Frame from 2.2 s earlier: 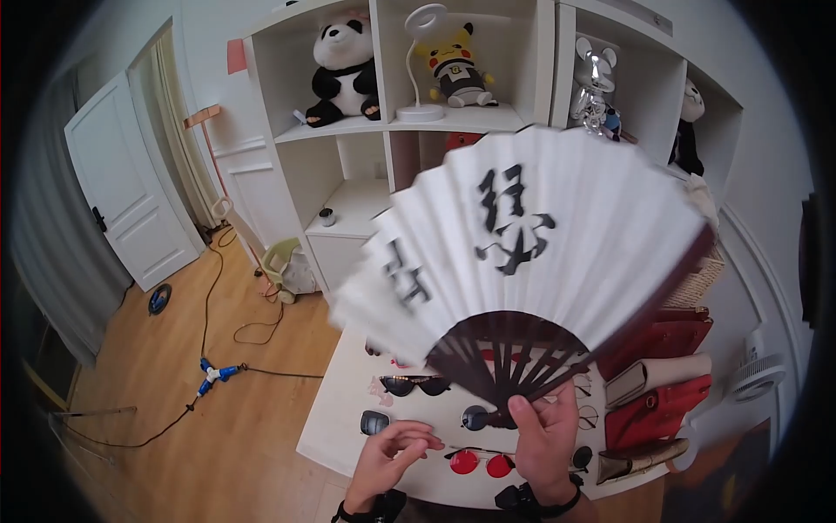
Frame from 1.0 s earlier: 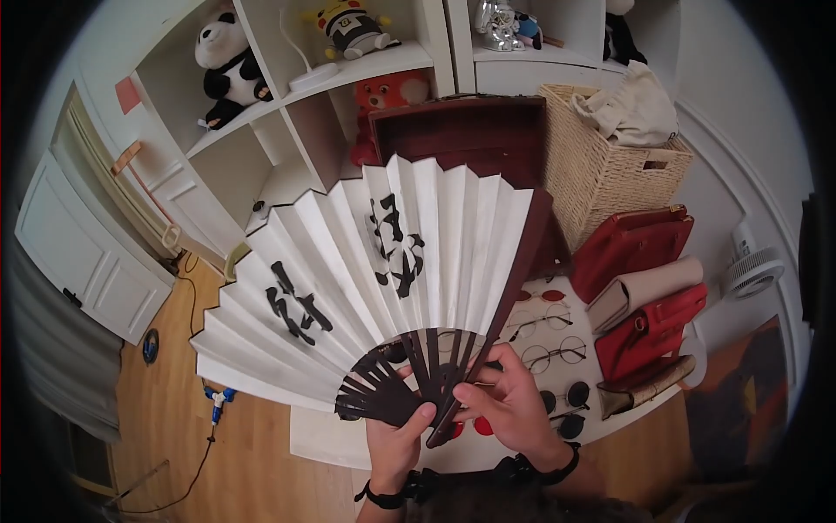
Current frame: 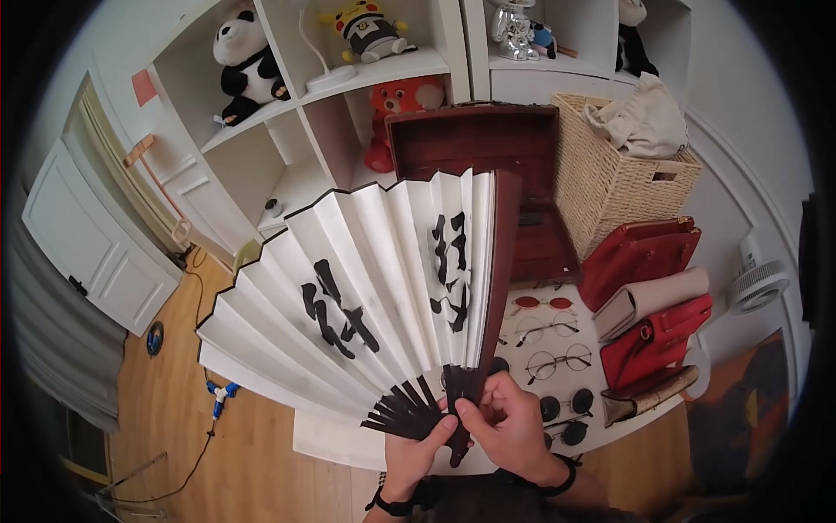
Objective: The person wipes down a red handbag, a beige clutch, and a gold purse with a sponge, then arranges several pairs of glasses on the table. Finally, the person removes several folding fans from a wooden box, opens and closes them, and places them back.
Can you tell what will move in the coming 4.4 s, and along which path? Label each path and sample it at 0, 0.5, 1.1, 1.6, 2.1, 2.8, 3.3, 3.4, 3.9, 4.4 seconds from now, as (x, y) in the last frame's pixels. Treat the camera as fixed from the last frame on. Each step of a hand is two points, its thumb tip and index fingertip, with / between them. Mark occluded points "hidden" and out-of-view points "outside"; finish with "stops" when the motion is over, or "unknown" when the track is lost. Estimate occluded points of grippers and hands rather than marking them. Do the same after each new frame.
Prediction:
white calligraphy folding fan with dark red ribs: (385, 301) (404, 306) (398, 319) (403, 323) (424, 323) (422, 325) (451, 324) (453, 322) (451, 333) (440, 340)
left hand: (456, 420)/(444, 393) (456, 421)/(459, 410) (452, 416)/(451, 405) (452, 417)/(452, 402) (452, 424)/(453, 417) (452, 427)/(448, 408) (446, 432)/(443, 412) (448, 430)/(447, 412) (438, 423)/(439, 396) (432, 416)/(426, 398)
right hand: (457, 405)/(478, 403) (460, 410)/(485, 412) (460, 416)/(478, 418) (458, 420)/(469, 416) (458, 419)/(481, 424) (455, 425)/(475, 426) (452, 427)/(467, 420) (451, 429)/(466, 422) (453, 432)/(459, 415) (442, 444)/(452, 427)

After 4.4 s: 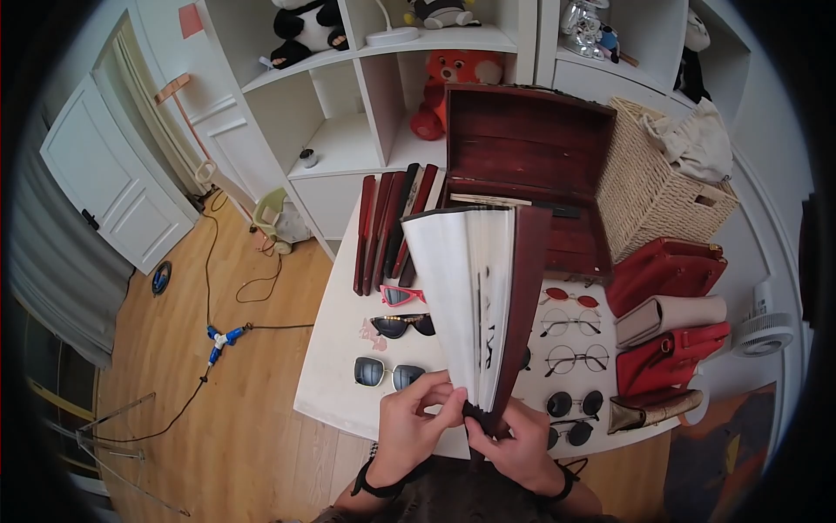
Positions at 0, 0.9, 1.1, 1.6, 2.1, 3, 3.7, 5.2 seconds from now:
white calligraphy folding fan with dark red ribs: (482, 314) (463, 339) (468, 346) (470, 375) (502, 412) (483, 459) (486, 455) (423, 187)
left hand: (461, 393)/(457, 373) (446, 393)/(439, 357) (451, 395)/(447, 354) (450, 429)/(453, 405) (463, 454)/(466, 417) (437, 459)/(449, 430) (468, 493)/(468, 410) (450, 212)/(444, 197)
right hand: (466, 424)/(479, 407) (458, 447)/(468, 425) (457, 447)/(462, 421) (456, 450)/(474, 417) (462, 461)/(475, 425) (466, 479)/(471, 422) (455, 482)/(462, 416) (571, 366)/(591, 329)

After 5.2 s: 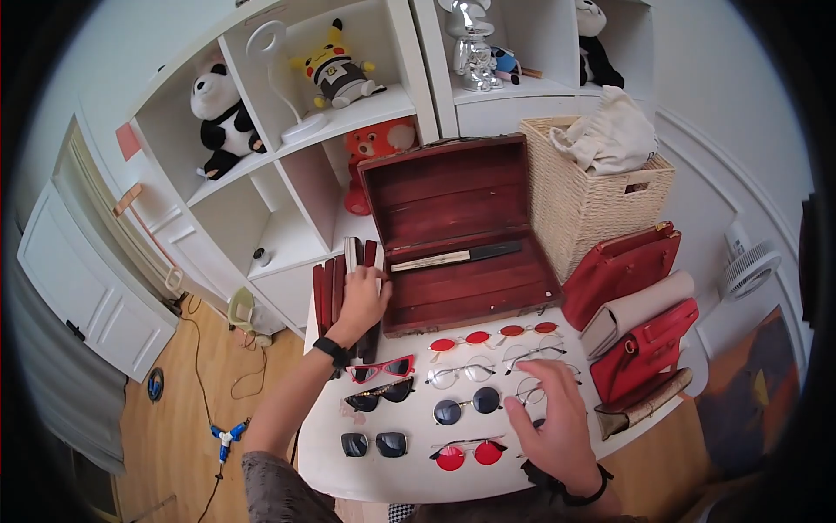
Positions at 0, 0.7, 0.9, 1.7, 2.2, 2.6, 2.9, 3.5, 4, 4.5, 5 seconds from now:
cream calligraphy folding fan with black ribs: (457, 256) (464, 266) (446, 252) (348, 409) (375, 364) (353, 379) (366, 373) (378, 340) (382, 352) (361, 362) (365, 361)
left hand: (388, 287)/(380, 274) (443, 277)/(436, 261) (422, 267)/(423, 248) (393, 440)/(384, 410) (414, 438)/(398, 418) (398, 481)/(361, 456) (406, 482)/(372, 460) (399, 470)/(360, 443) (364, 442)/(344, 408) (342, 444)/(328, 419) (364, 429)/(358, 426)
right hand: (507, 410)/(518, 373) (556, 395)/(564, 372) (551, 396)/(564, 365) (449, 468)/(435, 467) (492, 417)/(477, 439) (509, 384)/(477, 399) (523, 376)/(490, 379) (532, 380)/(508, 372) (501, 394)/(492, 384) (468, 434)/(466, 397) (467, 429)/(465, 402)

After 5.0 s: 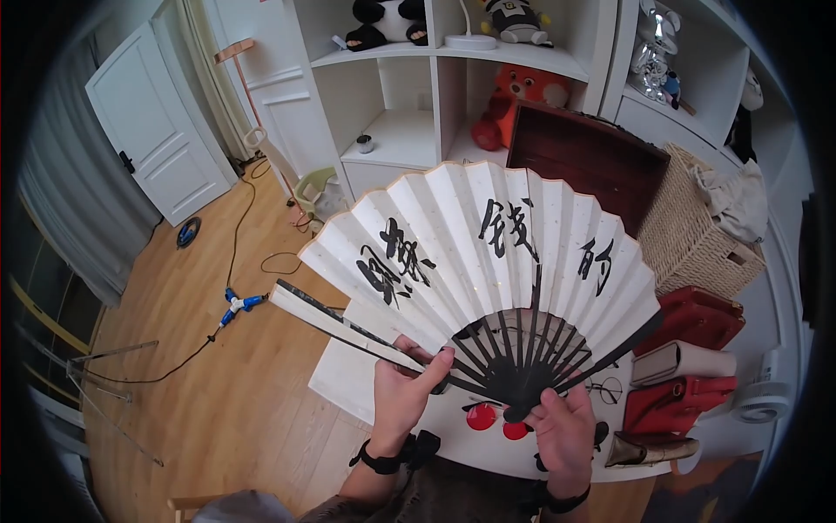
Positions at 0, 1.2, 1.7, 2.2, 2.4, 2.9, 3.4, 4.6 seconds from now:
cream calligraphy folding fan with black ribs: (486, 281) (484, 267) (485, 263) (480, 273) (477, 277) (483, 272) (500, 277) (516, 280)
left hand: (449, 353)/(439, 347) (435, 344)/(429, 339) (415, 342)/(409, 335) (405, 363)/(394, 320) (404, 363)/(397, 313) (413, 345)/(412, 315) (410, 339)/(415, 311) (424, 324)/(441, 309)
right hand: (547, 393)/(553, 366) (549, 389)/(562, 357) (555, 386)/(569, 356) (562, 389)/(567, 360) (558, 395)/(564, 363) (549, 395)/(559, 363) (549, 400)/(564, 367) (550, 397)/(567, 364)

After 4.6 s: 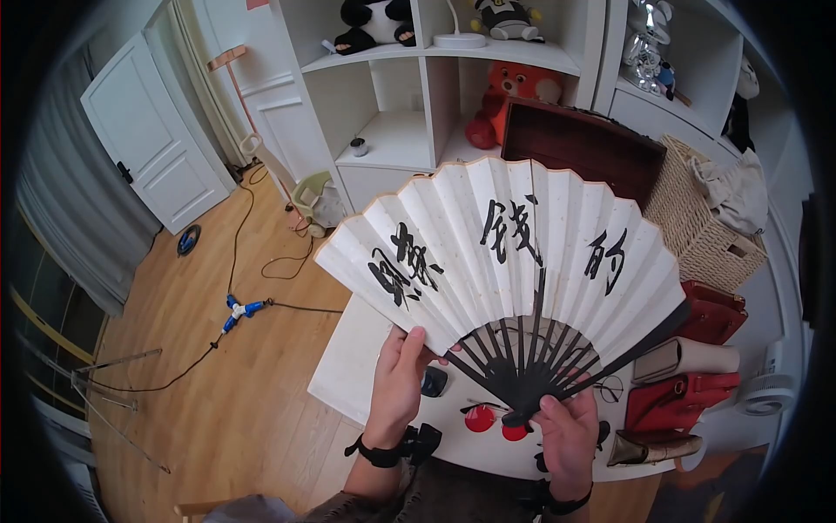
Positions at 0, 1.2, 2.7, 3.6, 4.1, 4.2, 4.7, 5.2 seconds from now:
cream calligraphy folding fan with black ribs: (509, 281) (512, 283) (509, 293) (512, 296) (520, 295) (520, 294) (525, 291) (530, 290)
left hand: (417, 328)/(434, 312) (440, 329)/(423, 299) (441, 342)/(428, 304) (449, 335)/(447, 308) (464, 338)/(463, 313) (462, 337)/(460, 308) (491, 338)/(457, 313) (480, 332)/(466, 303)
right hand: (547, 399)/(564, 365) (535, 406)/(553, 375) (532, 414)/(546, 380) (528, 417)/(540, 380) stops

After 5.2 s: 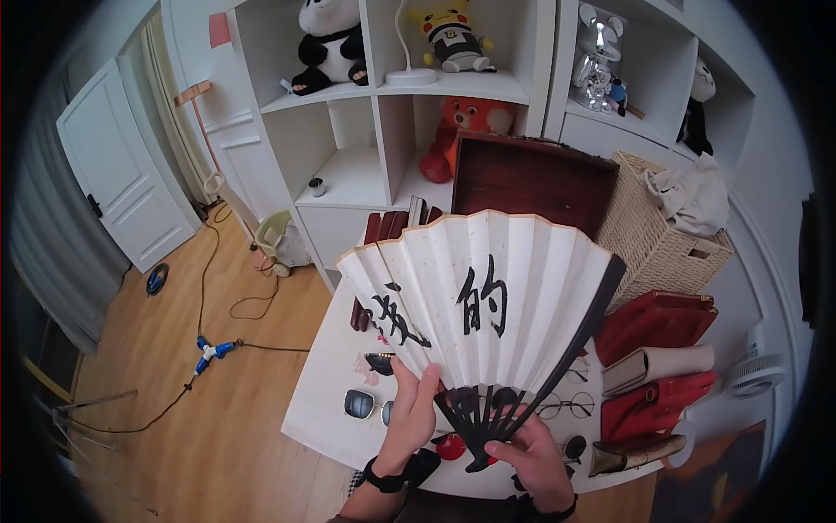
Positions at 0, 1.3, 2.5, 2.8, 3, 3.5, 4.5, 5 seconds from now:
cream calligraphy folding fan with black ribs: (479, 324) (471, 343) (488, 354) (487, 355) (493, 365) (490, 362) (489, 362) (496, 369)
left hand: (433, 368)/(419, 340) (434, 384)/(425, 352) (475, 406)/(452, 390) (462, 393)/(453, 395) (458, 396)/(455, 389) (461, 398)/(443, 383) (475, 401)/(449, 384) (463, 402)/(457, 391)
right hand: (487, 446)/(497, 413) (488, 439)/(484, 413) (481, 440)/(482, 418) (503, 426)/(500, 405) (499, 427)/(501, 403) (518, 417)/(518, 404) (522, 416)/(525, 391) (512, 422)/(515, 396)

